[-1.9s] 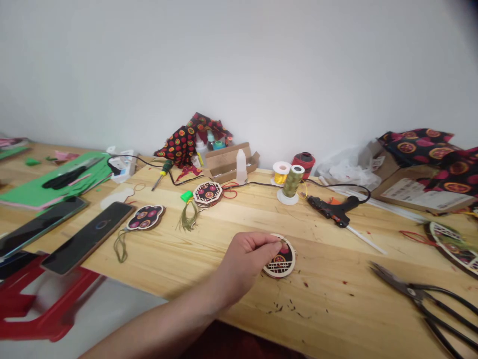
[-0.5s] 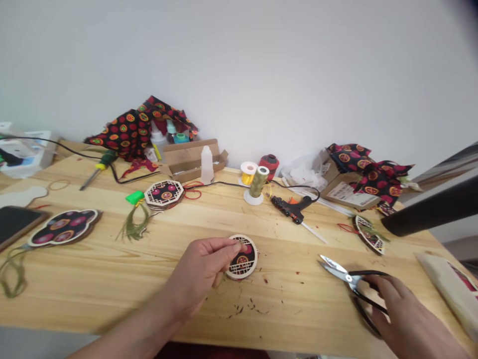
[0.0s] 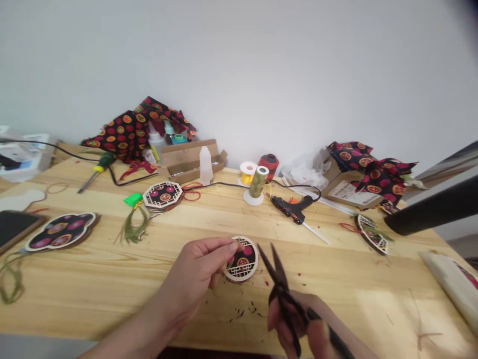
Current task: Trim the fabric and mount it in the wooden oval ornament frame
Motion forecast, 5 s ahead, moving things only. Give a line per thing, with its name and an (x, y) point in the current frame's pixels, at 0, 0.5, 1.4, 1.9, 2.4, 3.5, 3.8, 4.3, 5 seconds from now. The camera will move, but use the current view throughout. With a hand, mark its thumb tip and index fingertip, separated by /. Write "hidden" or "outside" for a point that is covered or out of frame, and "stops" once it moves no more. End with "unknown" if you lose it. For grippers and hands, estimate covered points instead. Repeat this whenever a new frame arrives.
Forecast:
black-handled scissors: (330, 292) (277, 294) (272, 290) (276, 285) (269, 336) (366, 280) (370, 282) stops
thin olive-green thread: (238, 241) (246, 247) (245, 249) (242, 246) (234, 237) (231, 232) (231, 233) (237, 236) (247, 237)
left hand: (243, 244)/(245, 251) (250, 250)/(256, 255) (250, 251)/(255, 256) (247, 250)/(253, 254) (235, 241)/(238, 243) (232, 235)/(233, 236) (233, 238)/(235, 239) (239, 242)/(241, 243) (251, 238)/(256, 240)

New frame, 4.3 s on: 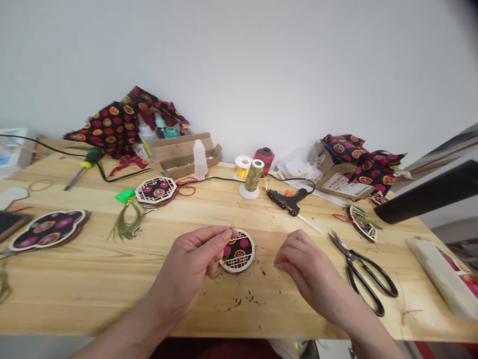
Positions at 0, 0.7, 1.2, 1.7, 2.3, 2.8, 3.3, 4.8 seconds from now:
thin olive-green thread: (232, 228) (243, 228) (245, 220) (248, 222) (250, 227) stops
left hand: (234, 233)/(237, 235) (246, 229)/(251, 231) (247, 221)/(251, 222) (250, 221)/(251, 234) (253, 228)/(257, 237) (251, 227)/(249, 246) (247, 224)/(248, 243) (248, 225)/(245, 243)
right hand: (281, 258)/(280, 272) (259, 210)/(254, 220) (249, 220)/(250, 218) (250, 227)/(250, 233) (252, 224)/(256, 232) (251, 223)/(256, 232) (259, 210)/(248, 219) (251, 220)/(254, 230)

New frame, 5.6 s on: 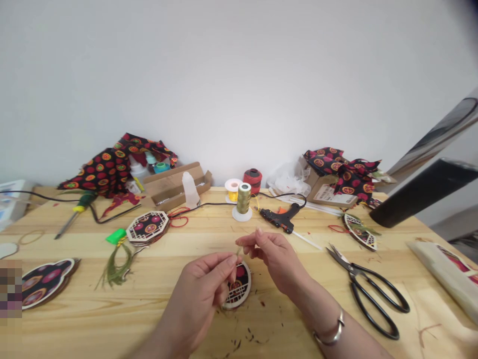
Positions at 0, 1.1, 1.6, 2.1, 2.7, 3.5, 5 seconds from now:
thin olive-green thread: (238, 252) (239, 250) (228, 245) (222, 257) (209, 248) (226, 259) (233, 258)
left hand: (241, 255)/(240, 273) (240, 257)/(246, 258) (231, 250)/(234, 239) (222, 244)/(220, 245) (188, 235)/(182, 237) (195, 248)/(207, 227) (226, 267)/(237, 264)
right hand: (254, 227)/(238, 244) (252, 237)/(237, 234) (237, 255)/(224, 262) (231, 260)/(233, 271) (235, 254)/(238, 264) (234, 263)/(234, 275) (242, 253)/(241, 264)

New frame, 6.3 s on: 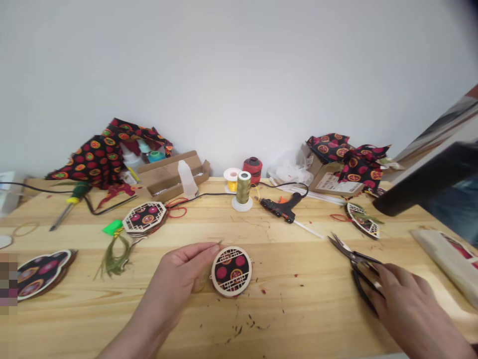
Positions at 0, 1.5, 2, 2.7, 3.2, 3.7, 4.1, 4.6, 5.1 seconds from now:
black-handled scissors: (361, 269) (256, 287) (258, 291) (257, 291) (254, 291) (242, 327) (302, 284) (330, 274) (335, 270)
thin olive-green thread: (220, 243) (223, 252) (223, 253) (223, 254) (220, 255) (188, 234) (193, 236) (209, 240) (213, 246)
left hand: (225, 247)/(222, 249) (226, 253)/(231, 254) (227, 256)/(231, 258) (226, 256)/(231, 260) (223, 255)/(227, 260) (186, 236)/(189, 239) (191, 239)/(194, 241) (206, 243)/(210, 245) (212, 248)/(215, 252)
right hand: (372, 281)/(369, 267) (251, 300)/(249, 306) (250, 302)/(249, 307) (246, 300)/(248, 310) (248, 300)/(253, 319) outside (306, 298)/(309, 290) (332, 263)/(328, 263) (267, 240)/(268, 249)

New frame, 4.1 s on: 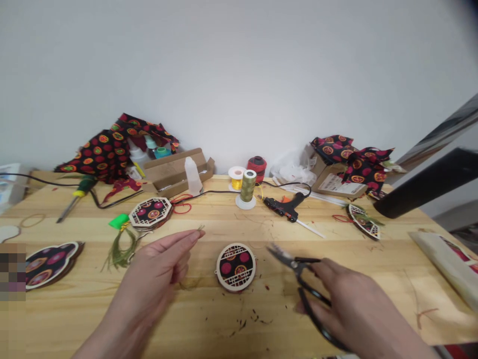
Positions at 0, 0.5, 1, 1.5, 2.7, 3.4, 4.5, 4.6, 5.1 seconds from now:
black-handled scissors: (306, 280) (333, 272) (338, 268) stops
thin olive-green thread: (202, 230) (217, 235) (220, 241) (223, 241) (239, 227) (240, 230) (235, 223) stops
left hand: (200, 233)/(202, 236) (215, 238)/(217, 240) (220, 242)/(222, 248) (224, 243)/(225, 245) (239, 227)/(241, 235) (242, 232)/(237, 246) (235, 225)/(237, 235) stops
right hand: (310, 294)/(312, 287) (335, 262)/(331, 261) (271, 238)/(272, 246) (273, 239)/(271, 248) (252, 219)/(249, 232) (251, 218)/(249, 229) (237, 220)/(239, 219) (238, 217)/(241, 220) (238, 216)/(243, 223)

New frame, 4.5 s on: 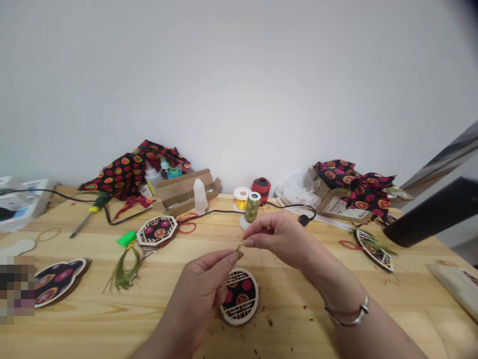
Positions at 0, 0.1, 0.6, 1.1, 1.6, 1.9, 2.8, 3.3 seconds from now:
right hand: (242, 244)/(244, 244) (243, 241)/(246, 245) (244, 240)/(248, 248) (246, 224)/(259, 229) (239, 241)/(238, 239) (241, 240)/(244, 247) (231, 265)/(232, 270) (237, 245)/(239, 255)

